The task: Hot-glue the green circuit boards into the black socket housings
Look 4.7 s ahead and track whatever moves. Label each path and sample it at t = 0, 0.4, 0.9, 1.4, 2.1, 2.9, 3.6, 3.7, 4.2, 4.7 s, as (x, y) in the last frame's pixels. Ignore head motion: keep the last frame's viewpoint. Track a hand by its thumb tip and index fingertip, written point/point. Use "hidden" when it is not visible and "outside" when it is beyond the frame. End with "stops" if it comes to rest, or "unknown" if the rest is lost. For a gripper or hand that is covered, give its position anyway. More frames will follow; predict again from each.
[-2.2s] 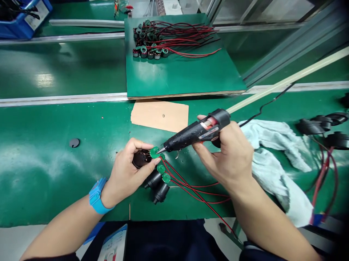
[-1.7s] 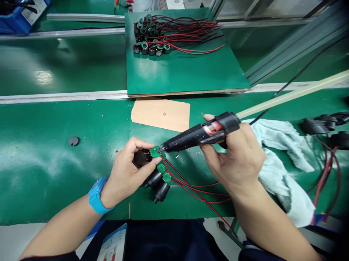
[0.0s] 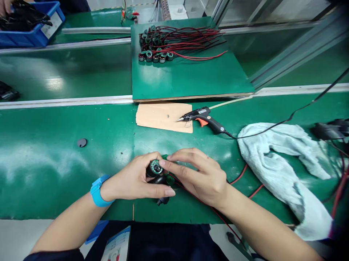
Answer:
black hot glue gun: (200, 116) (200, 116) (200, 116) (200, 116) (200, 116) (210, 119) (199, 136) (200, 138) (200, 117) (194, 114)
black housing with green board and wires: (155, 168) (153, 170) (152, 171) (194, 171) outside (314, 126) stops
black housing with green board and wires: (163, 161) (163, 161) (163, 161) (163, 161) (156, 152) (141, 155) (144, 157) (144, 157) (144, 159) (149, 159)
left hand: (175, 190)/(160, 175) (160, 166)/(156, 174) (154, 170)/(154, 176) (171, 170)/(178, 151) (160, 159)/(158, 150) (155, 157)/(151, 148) (160, 160)/(153, 151) (159, 159)/(153, 150) (160, 162)/(153, 143) (161, 163)/(161, 144)
right hand: (174, 167)/(163, 164) (174, 171)/(161, 166) (170, 175)/(161, 165) (215, 184)/(200, 168) (319, 129)/outside (204, 130)/(213, 120) (200, 141)/(202, 123) (201, 142)/(203, 122) (195, 131)/(209, 115) (168, 158)/(168, 157)

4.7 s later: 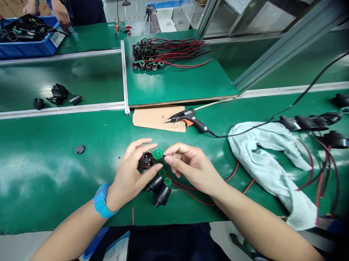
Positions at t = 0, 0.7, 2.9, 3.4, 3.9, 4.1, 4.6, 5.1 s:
black housing with green board and wires: (146, 161) (153, 161) (326, 133) (322, 118) hidden hidden hidden hidden
black housing with green board and wires: (155, 183) (155, 183) (155, 183) (155, 183) (155, 183) (155, 183) (157, 177) (143, 166)
bunch of black housings: (58, 94) (58, 94) hidden hidden (78, 134) (83, 135) stops
black socket housing: (76, 99) (76, 99) hidden hidden hidden (69, 119) (112, 143) (112, 143)
left hand: (158, 164)/(156, 146) (159, 167)/(163, 155) unknown
right hand: (164, 159)/(164, 158) (172, 170)/(160, 163) (312, 136)/(335, 139) (313, 116)/(317, 124) unknown

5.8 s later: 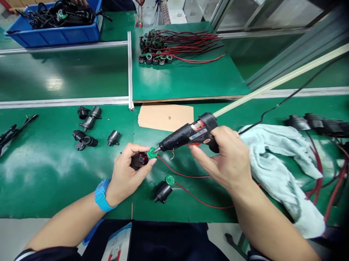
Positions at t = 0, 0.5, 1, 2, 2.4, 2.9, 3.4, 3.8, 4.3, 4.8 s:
black hot glue gun: (191, 133) (192, 135) (196, 121) (196, 116) (196, 116) (196, 116) (196, 116) (196, 116) (196, 116) (202, 116)
black housing with green board and wires: (140, 159) (140, 159) (139, 159) (153, 156) (154, 155) (150, 156) (152, 159) (249, 133) hidden hidden
black housing with green board and wires: (163, 191) (163, 191) (163, 191) (163, 191) (163, 191) (163, 191) (163, 191) (163, 191) (155, 168) (141, 162)
left hand: (153, 159)/(147, 151) (152, 159)/(147, 151) (151, 158)/(146, 150) (159, 164)/(159, 148) (160, 164)/(163, 149) (154, 157)/(157, 150) (157, 164)/(158, 151) (167, 194)/(159, 172) (157, 173)/(161, 165) (155, 162)/(148, 154)
right hand: (190, 143)/(197, 131) (194, 143)/(197, 132) (196, 134)/(204, 121) (173, 159)/(165, 157) (173, 166)/(162, 158) (167, 163)/(167, 159) (164, 168)/(158, 156) (249, 144)/(261, 135) (234, 125)/(241, 115) (210, 126)/(208, 120)

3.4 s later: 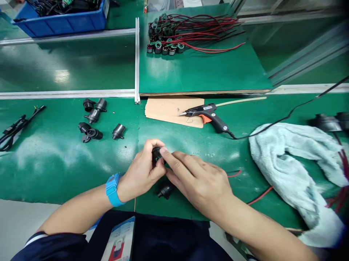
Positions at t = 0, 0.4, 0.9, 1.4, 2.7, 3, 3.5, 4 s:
black hot glue gun: (205, 112) (205, 112) (205, 112) (213, 112) (201, 143) (211, 110) (206, 111) (206, 111)
black housing with green board and wires: (158, 154) (268, 131) hidden hidden hidden hidden hidden hidden
black housing with green board and wires: (166, 188) (166, 188) (161, 165) (146, 157) (146, 155) (144, 156) (148, 156) (161, 154)
left hand: (163, 160)/(164, 147) (172, 190)/(163, 168) (162, 169)/(166, 162) (160, 158)/(154, 150) (164, 158)/(154, 152) (161, 158)/(152, 151) (160, 159)/(157, 144) (166, 163)/(167, 144)
right hand: (170, 164)/(164, 152) (267, 144)/(283, 134) (250, 123)/(260, 112) (223, 123)/(220, 116) (207, 141)/(207, 133) (204, 125)/(219, 112) (168, 159)/(164, 154) (181, 156)/(171, 153)

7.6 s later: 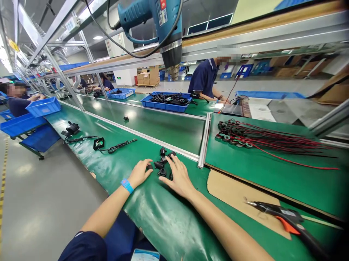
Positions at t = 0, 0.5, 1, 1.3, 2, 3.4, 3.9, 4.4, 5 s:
black socket housing: (171, 175) (169, 173) (168, 176) (168, 180) (173, 187) (190, 196) (194, 222) (198, 231) (199, 227)
left hand: (152, 168)/(152, 162) (167, 170)/(167, 158) (169, 177)/(167, 174) (171, 182)/(171, 176) (237, 156)/(228, 136) (194, 200)/(199, 191) (205, 232)/(208, 224) (206, 241)/(211, 231) (206, 237)/(209, 225)
right hand: (161, 176)/(166, 158) (246, 155)/(245, 153) (253, 149)/(261, 145) (252, 146)/(259, 144) (235, 143)/(241, 140) unknown

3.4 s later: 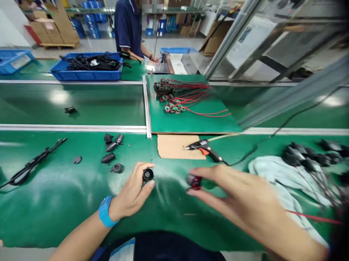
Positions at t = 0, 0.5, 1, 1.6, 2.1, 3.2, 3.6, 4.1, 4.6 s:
black socket housing: (148, 175) (157, 193) (162, 197) (162, 194) (162, 196) (162, 190) (160, 188) (147, 179) (148, 178)
coil with green board and wires: hidden (173, 195) (170, 197) (169, 194) (168, 195) (170, 186) (167, 184) (152, 177) (149, 175)
black socket housing: (70, 110) (70, 110) (70, 110) (70, 110) (70, 110) (70, 110) (70, 110) (70, 110) (122, 111)
left hand: (151, 181)/(153, 168) (167, 201)/(167, 191) (169, 207)/(170, 194) (168, 205)/(167, 192) (168, 209)/(171, 193) (162, 192)/(169, 184) (163, 192)/(168, 183) (157, 179)/(155, 171) (154, 177)/(153, 170)

